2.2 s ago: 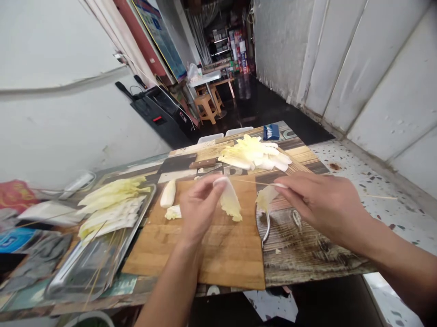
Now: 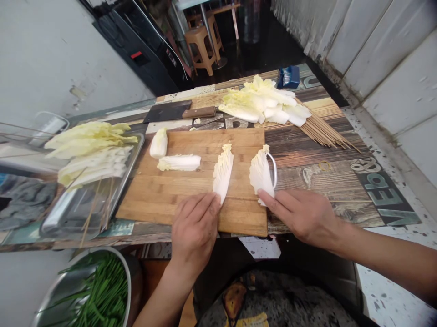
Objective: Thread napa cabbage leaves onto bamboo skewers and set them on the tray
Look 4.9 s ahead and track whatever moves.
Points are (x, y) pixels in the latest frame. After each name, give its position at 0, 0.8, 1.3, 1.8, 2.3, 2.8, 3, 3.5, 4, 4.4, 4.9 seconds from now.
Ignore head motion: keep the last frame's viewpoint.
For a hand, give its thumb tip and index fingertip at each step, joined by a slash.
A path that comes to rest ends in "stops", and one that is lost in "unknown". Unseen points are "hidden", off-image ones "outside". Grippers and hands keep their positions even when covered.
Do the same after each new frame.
bamboo skewer: (256, 200) (255, 202) (254, 202) (252, 201) (255, 200) (241, 198) (243, 200) (289, 191) (355, 178) (433, 163) (434, 169)
napa cabbage leaf: (261, 174) (261, 179) (260, 179) (257, 178) (252, 175) (233, 174) (236, 176) (301, 160) outside (379, 146) (388, 147)
napa cabbage leaf: (223, 173) (222, 174) (223, 174) (222, 173) (221, 173) (220, 173) (222, 175) (262, 164) (316, 149) (376, 133) (371, 136)
left hand: (215, 207)/(224, 200) (216, 208)/(224, 200) (218, 208)/(225, 203) (218, 206)/(224, 204) (219, 206)/(224, 206) (219, 208)/(225, 204) (207, 213)/(218, 200) unknown
right hand: (277, 204)/(261, 193) (308, 214)/(275, 203) (304, 216)/(276, 204) (298, 211)/(272, 202) (290, 208)/(263, 198) (260, 210)/(247, 201) (261, 212)/(246, 201) unknown

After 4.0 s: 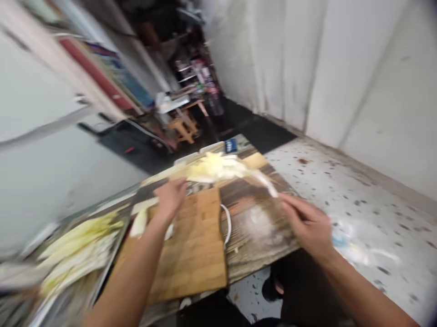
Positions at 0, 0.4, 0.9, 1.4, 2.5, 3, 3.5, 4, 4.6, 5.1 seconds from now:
bamboo skewer: (254, 213) (279, 193) (279, 197) (251, 202) (213, 261) (213, 251) (209, 236) (190, 279) (199, 279) (198, 281)
napa cabbage leaf: (263, 180) (256, 190) (258, 190) (232, 199) (211, 239) (207, 240) (198, 240) (188, 300) (202, 298) (202, 300)
napa cabbage leaf: (230, 201) (252, 184) (248, 187) (223, 197) (201, 247) (194, 243) (184, 244) (171, 314) (186, 311) (187, 316)
napa cabbage leaf: hidden hidden hidden (196, 217) (162, 264) (164, 258) (157, 288) outside outside outside
napa cabbage leaf: hidden hidden hidden (193, 217) (132, 277) stops
left hand: (189, 182)/(184, 175) (207, 181)/(208, 172) (207, 181)/(205, 182) (180, 239)/(182, 239) (170, 304)/(174, 281) (169, 294)/(181, 274) (156, 315)/(169, 298) (122, 313)/(140, 292) (137, 305)/(159, 291) (141, 302)/(155, 293)
right hand: (278, 204)/(267, 198) (284, 202)/(278, 194) (285, 206)/(278, 198) (262, 213)/(249, 204) (242, 254)/(224, 257) (235, 250)/(215, 251) (215, 248)/(209, 231) (208, 284)/(192, 279) (215, 281)/(205, 282) (215, 283)/(209, 287)

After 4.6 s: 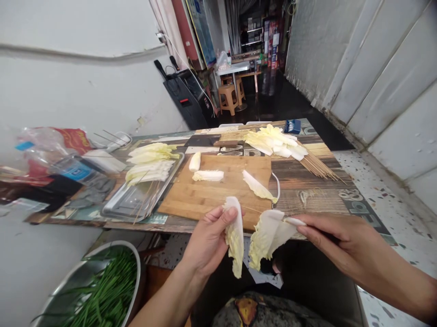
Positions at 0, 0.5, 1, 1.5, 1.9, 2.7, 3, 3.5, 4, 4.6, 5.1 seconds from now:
bamboo skewer: (280, 219) (280, 221) (278, 218) (285, 223) (287, 223) (282, 222) (289, 213) (348, 188) (343, 192) (319, 203) (318, 205)
napa cabbage leaf: (281, 233) (282, 235) (282, 234) (286, 239) (287, 242) (280, 244) (283, 227) (330, 197) (325, 198) (311, 216) (311, 219)
napa cabbage leaf: (264, 235) (265, 239) (265, 237) (268, 243) (270, 248) (262, 251) (267, 230) (312, 192) (309, 192) (296, 211) (295, 215)
napa cabbage leaf: (235, 234) (233, 234) (233, 233) (236, 237) (237, 244) (247, 248) (253, 229) (296, 196) (295, 194) (284, 210) (283, 213)
left hand: (240, 209)/(238, 211) (242, 209)/(238, 210) (243, 211)/(240, 211) (246, 214)/(242, 217) (251, 218)/(244, 220) (262, 226)/(257, 226) (250, 216)/(251, 199) (256, 198)/(274, 194) (254, 176)/(246, 176) (278, 184)/(273, 183) (279, 188)/(276, 188)
right hand: (302, 227)/(285, 224) (304, 228)/(289, 230) (302, 229)/(286, 227) (304, 232)/(285, 228) (301, 232)/(293, 242) (292, 230)/(290, 246) (304, 216)/(293, 222) (361, 202)/(349, 195) (356, 204)/(341, 197) (335, 212)/(316, 209) (336, 217)/(315, 212)

